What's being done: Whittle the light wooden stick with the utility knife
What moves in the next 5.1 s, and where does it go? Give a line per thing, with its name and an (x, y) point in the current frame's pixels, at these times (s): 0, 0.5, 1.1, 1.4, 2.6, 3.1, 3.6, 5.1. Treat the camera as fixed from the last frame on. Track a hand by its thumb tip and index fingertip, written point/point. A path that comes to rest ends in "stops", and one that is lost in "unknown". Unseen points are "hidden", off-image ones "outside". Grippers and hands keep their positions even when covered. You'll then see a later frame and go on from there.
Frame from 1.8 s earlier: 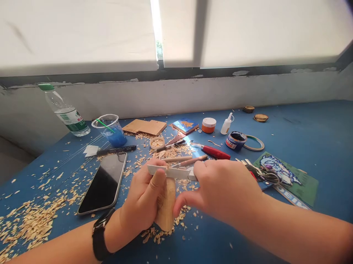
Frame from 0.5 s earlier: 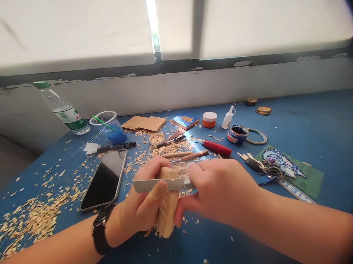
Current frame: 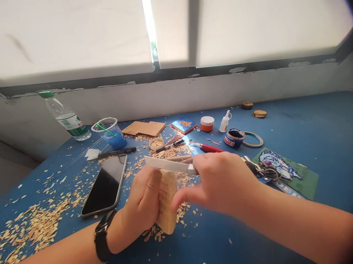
light wooden block: (167, 201) (162, 206) (160, 209) (160, 209) (164, 204) (165, 202) (152, 191) (168, 186)
red utility knife with long blade: (194, 169) (187, 183) (185, 189) (186, 191) (187, 180) (193, 168) (203, 148) (202, 147)
left hand: (159, 169)/(169, 179) (151, 180)/(168, 176) (153, 188)/(168, 178) (156, 190)/(169, 179) (160, 174)/(170, 179) (160, 165)/(168, 181) (149, 156)/(162, 171) (169, 175)/(165, 174)
right hand: (168, 207)/(204, 181) (186, 187)/(194, 191) (186, 189)/(196, 193) (188, 193)/(197, 196) (189, 179)/(197, 182) (176, 179)/(202, 175) (185, 158)/(197, 160) (193, 155)/(198, 172)

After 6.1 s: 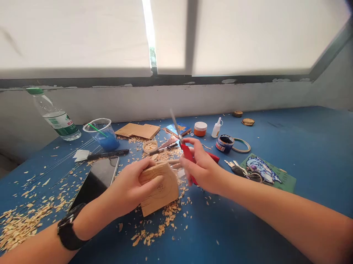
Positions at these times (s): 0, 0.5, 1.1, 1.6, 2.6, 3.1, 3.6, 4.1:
red utility knife with long blade: (219, 184) (255, 230) hidden outside outside outside outside (244, 260)

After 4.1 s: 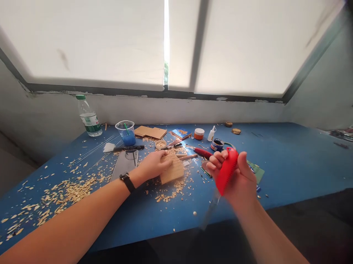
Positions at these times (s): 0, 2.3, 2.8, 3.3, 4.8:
light wooden block: (172, 167) (167, 162) stops
red utility knife with long blade: (222, 182) (171, 152) stops
left hand: (172, 161)/(169, 160) (173, 147)/(176, 151) (169, 147)/(173, 150) (169, 146)/(171, 146) (170, 151)/(174, 154)
right hand: (244, 150)/(227, 159) (175, 164)/(169, 158) (180, 163)/(169, 157) (179, 162)/(168, 157) (183, 173)/(171, 164)

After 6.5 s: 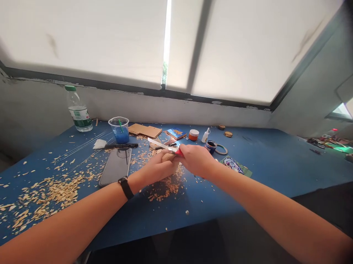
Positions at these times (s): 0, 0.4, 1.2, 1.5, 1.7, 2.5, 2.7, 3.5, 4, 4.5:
light wooden block: (169, 161) (161, 158) (171, 170) (169, 169) (168, 168) (166, 169) (164, 169) (154, 162) stops
red utility knife with long blade: (178, 152) (171, 149) (176, 155) (177, 152) (177, 153) (178, 152) (177, 144) (169, 148) stops
left hand: (175, 165)/(179, 161) (169, 161)/(173, 154) (178, 152)/(173, 163) unknown
right hand: (176, 159)/(181, 154) (167, 155)/(172, 153) (164, 167)/(178, 162) (166, 164)/(179, 161) (165, 162)/(181, 162) (168, 160)/(179, 160) (176, 147)/(177, 155) (168, 148)/(167, 152) (169, 145)/(171, 155) (171, 148)/(167, 153)

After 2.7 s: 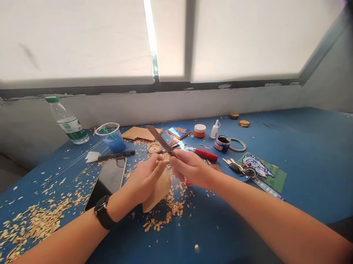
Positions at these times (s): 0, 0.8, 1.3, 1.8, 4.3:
light wooden block: (157, 191) (142, 183) stops
red utility knife with long blade: (172, 153) (162, 159) (167, 160) (164, 161) (162, 175)
left hand: (167, 161)/(169, 168) (168, 160)/(176, 155) (168, 155)/(180, 155) (161, 156)/(175, 151) (166, 178)/(163, 191)
right hand: (169, 159)/(174, 168) (159, 161)/(160, 165) (162, 155)/(168, 166) (162, 161)/(161, 167) (152, 184)/(147, 177)

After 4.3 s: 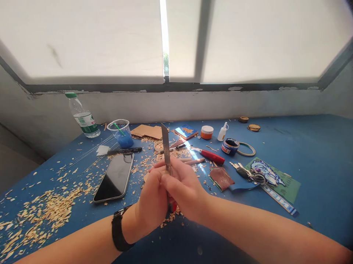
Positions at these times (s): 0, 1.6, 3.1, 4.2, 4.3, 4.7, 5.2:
light wooden block: (148, 178) (148, 178) (148, 178) (148, 178) (148, 178) (162, 180) (165, 170)
red utility knife with long blade: (169, 171) (167, 172) (164, 176) (159, 174) (168, 162) (185, 158) (184, 151)
left hand: (173, 174)/(170, 187) (176, 154)/(173, 169) (175, 151)/(175, 167) (168, 152)/(172, 151) unknown
right hand: (160, 178)/(155, 171) (169, 171)/(171, 160) (168, 176)/(168, 170) (162, 184)/(163, 156) (167, 176)/(167, 154) (184, 162)/(182, 157) (178, 158)/(178, 154)

